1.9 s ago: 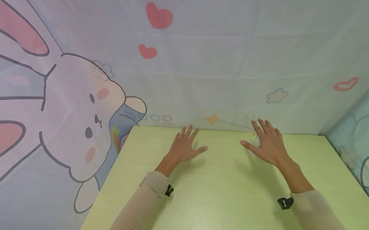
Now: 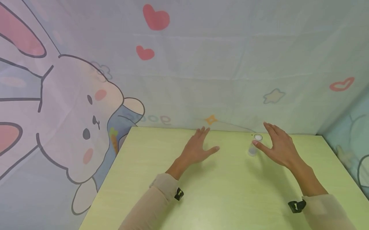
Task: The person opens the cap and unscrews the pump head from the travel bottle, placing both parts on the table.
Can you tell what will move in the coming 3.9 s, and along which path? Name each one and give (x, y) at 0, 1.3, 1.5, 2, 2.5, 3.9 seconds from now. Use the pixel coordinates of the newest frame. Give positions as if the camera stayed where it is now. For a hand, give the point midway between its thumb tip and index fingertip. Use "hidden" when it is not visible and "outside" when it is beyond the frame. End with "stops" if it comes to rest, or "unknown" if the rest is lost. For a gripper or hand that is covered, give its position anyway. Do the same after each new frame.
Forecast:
left hand: (211, 136) (233, 145) (235, 145) (242, 146) (245, 146) (246, 144)
right hand: (254, 132) (256, 136) (257, 136) (255, 137) (253, 139) (248, 138)

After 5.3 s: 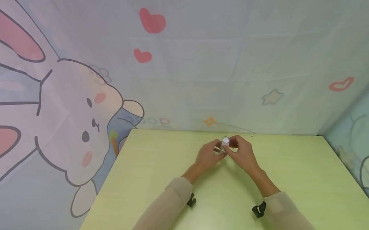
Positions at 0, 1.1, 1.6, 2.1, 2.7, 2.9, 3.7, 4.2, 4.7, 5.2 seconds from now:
clear plastic cap: (225, 142) (218, 145) (218, 144) (218, 144) (218, 143) (218, 143) (219, 142) stops
white pump head: (225, 142) (218, 145) stops
right hand: (221, 142) (214, 144) (214, 143) (214, 142) stops

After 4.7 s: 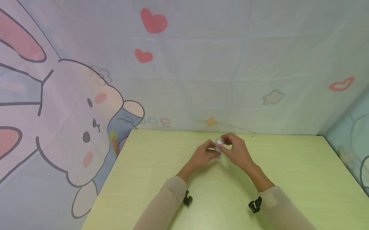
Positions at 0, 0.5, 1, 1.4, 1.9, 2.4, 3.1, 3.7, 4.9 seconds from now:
clear plastic cap: (220, 141) (220, 140) (220, 139) (221, 138) (222, 136) (223, 136) (226, 135) (230, 137) (229, 145)
right hand: (215, 141) (216, 140) (216, 138) (217, 137) (218, 135) (219, 135) (223, 135) (225, 137) (225, 144)

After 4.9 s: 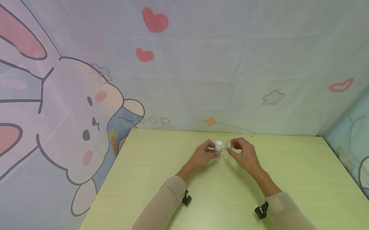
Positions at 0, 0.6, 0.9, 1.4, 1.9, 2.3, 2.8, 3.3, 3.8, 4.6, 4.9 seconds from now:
clear plastic cap: (229, 145) (227, 149) (227, 151) stops
right hand: (225, 144) (223, 148) (223, 149) (223, 150) (223, 151) (223, 152) (223, 153) (223, 153) (222, 151) (219, 145) (216, 144)

